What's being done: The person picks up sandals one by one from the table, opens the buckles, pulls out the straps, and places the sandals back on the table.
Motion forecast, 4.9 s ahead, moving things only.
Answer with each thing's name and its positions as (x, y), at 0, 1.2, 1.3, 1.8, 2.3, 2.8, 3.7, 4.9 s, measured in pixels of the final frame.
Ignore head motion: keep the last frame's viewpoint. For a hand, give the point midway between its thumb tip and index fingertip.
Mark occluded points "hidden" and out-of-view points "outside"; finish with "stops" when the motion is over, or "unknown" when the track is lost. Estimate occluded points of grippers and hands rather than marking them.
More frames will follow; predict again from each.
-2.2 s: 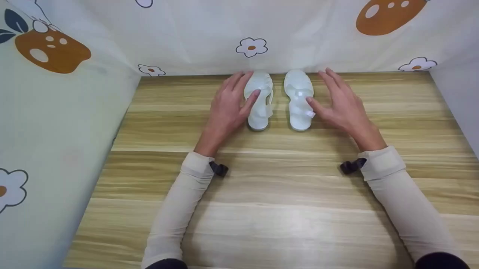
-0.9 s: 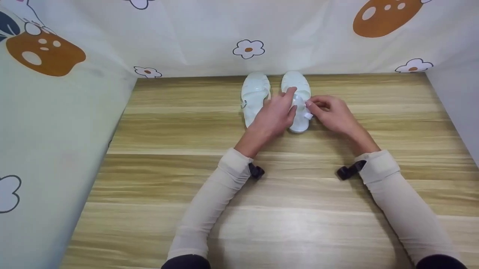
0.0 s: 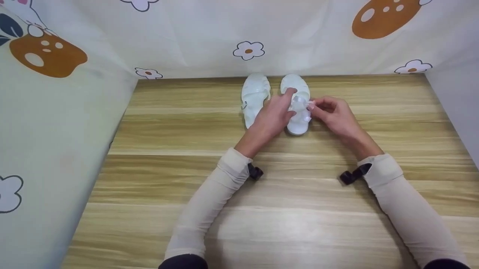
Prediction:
white sandal with buckle strap: (297, 105) (291, 133) (292, 135) stops
left hand: (292, 103) (285, 139) (286, 142) (291, 144) (299, 146) stops
right hand: (305, 109) (305, 142) (305, 145) (303, 147) (308, 149) stops

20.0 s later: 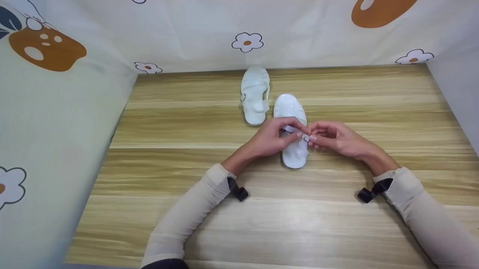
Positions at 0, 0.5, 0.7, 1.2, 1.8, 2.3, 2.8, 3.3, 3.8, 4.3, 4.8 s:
left hand: (301, 136) (301, 138) (302, 139) (302, 138) (303, 138) (304, 138) (304, 138) (301, 133) (298, 126) (294, 123) (286, 130)

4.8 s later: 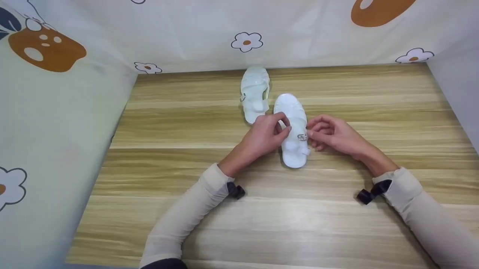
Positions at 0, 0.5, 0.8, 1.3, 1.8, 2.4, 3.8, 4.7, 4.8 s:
white sandal with buckle strap: (293, 131) (293, 131) (293, 131) (296, 122) (297, 106) (296, 97) (293, 93) stops
left hand: (286, 130) (286, 130) (286, 130) (291, 129) (294, 115) (296, 102) (297, 89) (249, 78) (244, 80)
right hand: (304, 132) (304, 129) (301, 130) (305, 121) (307, 105) (305, 94) (305, 89) (278, 88) (272, 91)

